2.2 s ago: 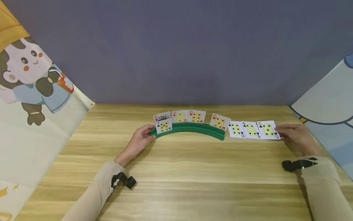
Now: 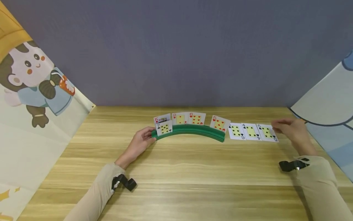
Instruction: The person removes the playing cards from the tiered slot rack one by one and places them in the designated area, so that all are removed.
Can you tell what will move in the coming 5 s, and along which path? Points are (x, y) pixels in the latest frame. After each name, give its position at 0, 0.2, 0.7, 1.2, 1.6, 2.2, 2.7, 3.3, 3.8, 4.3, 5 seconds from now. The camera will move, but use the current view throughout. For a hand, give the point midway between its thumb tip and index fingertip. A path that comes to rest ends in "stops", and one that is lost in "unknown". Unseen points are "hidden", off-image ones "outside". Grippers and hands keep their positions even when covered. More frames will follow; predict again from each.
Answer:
right hand: (277, 123) (270, 120) (254, 114) (236, 112) (220, 112) (197, 116) (183, 115) (171, 119) (170, 128) (170, 132) (170, 131)

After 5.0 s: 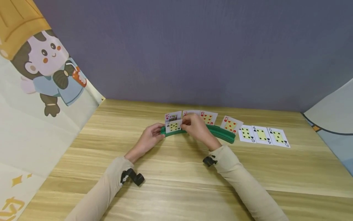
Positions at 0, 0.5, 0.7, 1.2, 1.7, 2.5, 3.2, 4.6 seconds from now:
seven of spades card: (174, 126) (174, 126) (176, 126) (180, 129) (193, 129) (214, 125) (234, 118) (275, 112)
right hand: (181, 127) (182, 126) (184, 127) (189, 130) (202, 131) (224, 126) (245, 121) (287, 118)

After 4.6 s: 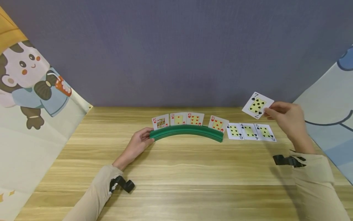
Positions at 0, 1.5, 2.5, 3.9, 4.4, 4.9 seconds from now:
seven of spades card: (258, 106) (280, 122) (283, 133) stops
right hand: (269, 109) (292, 117) (297, 133) (293, 126) (277, 116) (255, 112)

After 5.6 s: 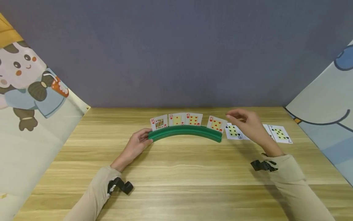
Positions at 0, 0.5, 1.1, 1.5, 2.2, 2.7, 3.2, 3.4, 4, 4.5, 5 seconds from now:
five of hearts card: (217, 125) (216, 125) (218, 123) (222, 122) (235, 131) (235, 136) (235, 141) (236, 144) (236, 148) stops
right hand: (230, 116) (223, 123) (224, 124) (230, 126) (243, 132) (244, 132) (243, 139) (243, 142) (244, 149) stops

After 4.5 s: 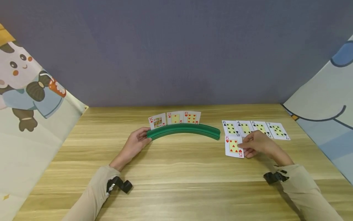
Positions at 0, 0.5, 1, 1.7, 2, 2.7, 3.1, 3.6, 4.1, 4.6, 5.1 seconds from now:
six of hearts card: (192, 118) (192, 118) (192, 118) (192, 118) (192, 118) (192, 118) (193, 117) (192, 117) (192, 117) (196, 112) (202, 112)
right hand: (242, 148) (243, 149) (237, 139) (219, 125) (213, 111) (200, 118) (200, 119) (199, 119) (199, 120) (204, 114) (211, 114)

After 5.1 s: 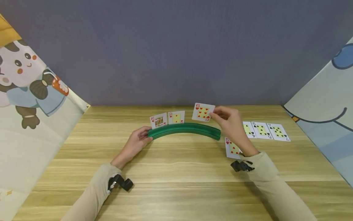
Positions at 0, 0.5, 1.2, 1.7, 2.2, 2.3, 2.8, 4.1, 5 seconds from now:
six of hearts card: (203, 112) (218, 115) (239, 125) (252, 129) (253, 137) (253, 138) (254, 147) (253, 151) (254, 151)
right hand: (212, 114) (228, 118) (249, 129) (263, 132) (266, 137) (266, 139) (264, 147) (262, 152) (264, 153)

